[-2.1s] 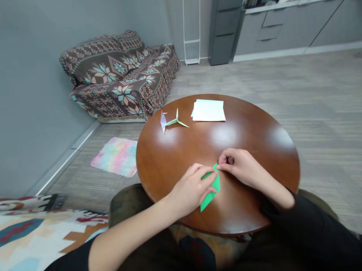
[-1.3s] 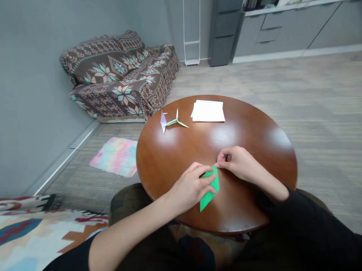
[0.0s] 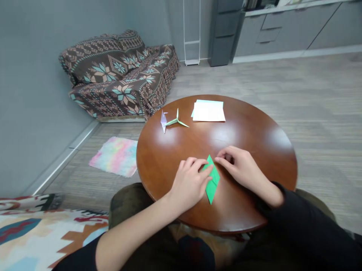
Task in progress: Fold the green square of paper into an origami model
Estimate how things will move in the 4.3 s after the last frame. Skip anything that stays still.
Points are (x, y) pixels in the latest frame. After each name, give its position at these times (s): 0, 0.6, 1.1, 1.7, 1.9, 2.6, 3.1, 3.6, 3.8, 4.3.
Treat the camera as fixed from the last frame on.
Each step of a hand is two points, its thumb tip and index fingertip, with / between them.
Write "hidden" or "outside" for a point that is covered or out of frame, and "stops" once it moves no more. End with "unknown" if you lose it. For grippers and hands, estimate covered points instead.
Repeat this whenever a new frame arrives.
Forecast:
left hand: (211, 177)/(214, 167) (213, 175)/(209, 163) (213, 175)/(210, 159) (214, 175)/(210, 159) (214, 176)/(210, 159) (212, 180)/(215, 168) (214, 180)/(212, 167) (217, 174)/(212, 156) (216, 174)/(212, 156) (213, 176)/(209, 152)
right hand: (216, 158)/(218, 161) (213, 167)/(208, 163) (212, 170)/(212, 167) (215, 174)/(213, 172) (218, 180)/(217, 181) (217, 160)/(222, 164) (218, 165)/(221, 169) (217, 168)/(216, 168) (219, 165)/(217, 163) (211, 168)/(213, 170)

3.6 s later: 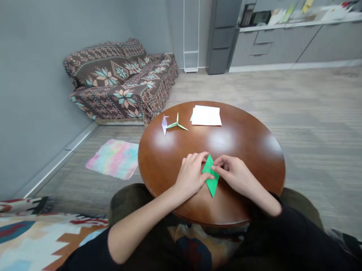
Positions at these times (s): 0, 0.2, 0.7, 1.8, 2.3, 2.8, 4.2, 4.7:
green folded origami paper: (212, 175) (211, 175) (212, 177) (209, 177) (208, 177) (204, 180) (199, 179) (198, 177)
left hand: (214, 173)/(209, 156) (213, 173)/(209, 156) (211, 174)/(207, 152) (210, 160)/(207, 162) (209, 160)/(206, 161) (207, 159)/(206, 162) (210, 167)/(209, 171) (213, 171)/(209, 172)
right hand: (214, 167)/(214, 168) (216, 165)/(215, 163) (208, 166)/(210, 168) (206, 164)/(207, 168) (207, 166)/(207, 169) (205, 163)/(206, 166) (207, 165)/(216, 171) (206, 164)/(214, 171)

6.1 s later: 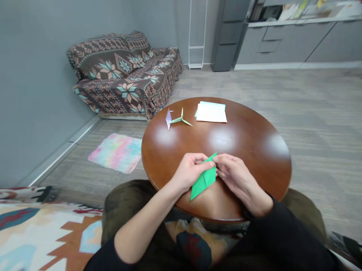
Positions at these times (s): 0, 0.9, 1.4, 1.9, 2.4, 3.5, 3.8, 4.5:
green folded origami paper: (204, 177) (206, 177) (207, 179) (215, 177) (213, 167) (210, 166) (209, 160) (204, 161)
left hand: (220, 164)/(215, 167) (219, 164)/(214, 167) (222, 166)/(215, 170) (218, 164)/(210, 152) (213, 156)/(208, 161) (209, 156)/(205, 161) (206, 152)/(202, 155) (201, 151)/(198, 154)
right hand: (212, 158)/(218, 166) (212, 157)/(214, 159) (221, 149)/(223, 154) (212, 158)/(214, 160) (211, 158)/(211, 163) (211, 162)/(211, 167) (213, 161)/(213, 164) (208, 162)/(210, 169)

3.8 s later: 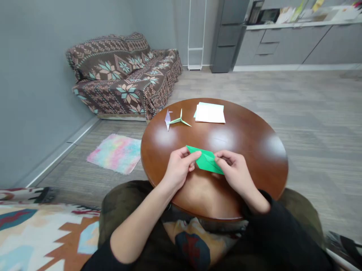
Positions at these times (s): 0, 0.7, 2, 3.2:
green folded origami paper: (206, 160) (202, 161) (211, 154) (204, 152)
left hand: (204, 152)/(200, 155) (199, 151)/(196, 154) (209, 157)/(204, 157) (200, 151)/(200, 151)
right hand: (211, 160)/(211, 164) (206, 162)/(208, 168) (214, 153)/(224, 147) (210, 159)/(212, 149)

